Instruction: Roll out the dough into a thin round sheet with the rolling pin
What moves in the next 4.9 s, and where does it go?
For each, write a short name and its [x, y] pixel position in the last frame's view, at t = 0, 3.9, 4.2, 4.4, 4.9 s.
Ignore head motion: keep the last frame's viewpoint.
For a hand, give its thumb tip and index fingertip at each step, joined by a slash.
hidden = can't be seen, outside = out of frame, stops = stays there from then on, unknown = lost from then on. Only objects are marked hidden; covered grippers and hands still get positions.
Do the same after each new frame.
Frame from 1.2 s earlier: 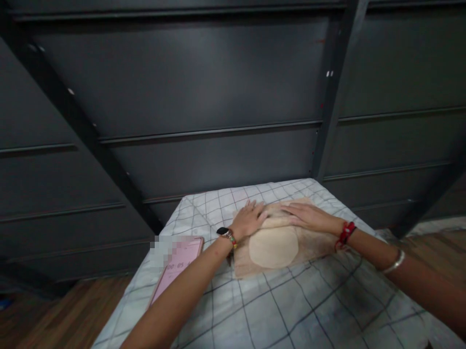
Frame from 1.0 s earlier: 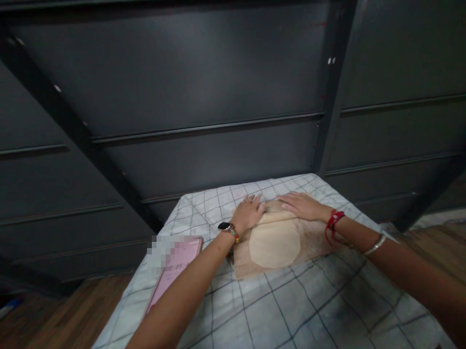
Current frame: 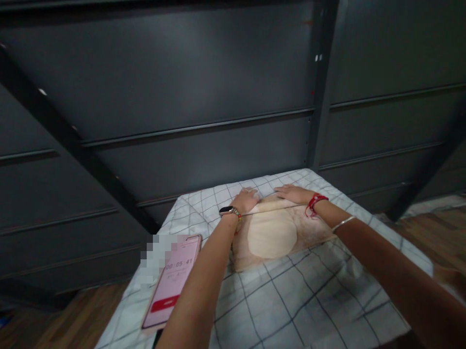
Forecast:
right hand: [277, 196]/[274, 194] [279, 189]/[278, 191] [281, 194]/[278, 195] [280, 197]/[280, 198] [280, 200]/[282, 200]

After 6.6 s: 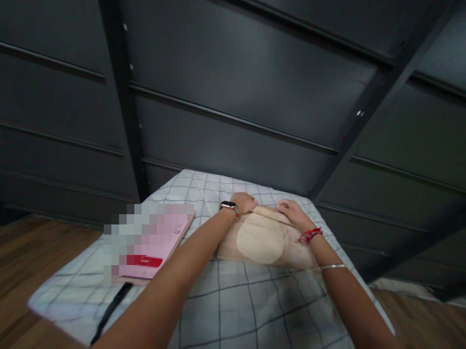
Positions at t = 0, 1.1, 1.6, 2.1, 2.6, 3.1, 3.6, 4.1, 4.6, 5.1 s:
left hand: [256, 200]/[249, 205] [256, 202]/[249, 206] [256, 201]/[249, 206] [258, 201]/[255, 203] [275, 208]/[270, 212] [278, 208]/[277, 212] [272, 208]/[275, 210] [266, 207]/[263, 210] unknown

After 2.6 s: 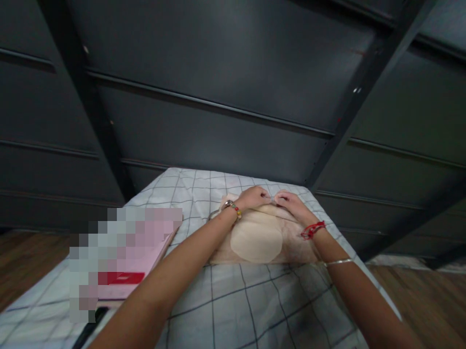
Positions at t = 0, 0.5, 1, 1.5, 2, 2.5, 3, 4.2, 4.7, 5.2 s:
wooden rolling pin: [269, 210] [269, 210] [269, 210] [266, 211] [267, 207] [265, 215] [261, 203] [275, 228] [278, 227] [279, 226]
right hand: [275, 200]/[275, 204] [274, 199]/[273, 202] [275, 198]/[275, 200] [273, 207]/[271, 210] [272, 197]/[274, 206] [271, 210]/[270, 208] [271, 190]/[273, 186] [290, 238]/[286, 228] [293, 229]/[286, 223] [293, 232]/[286, 226]

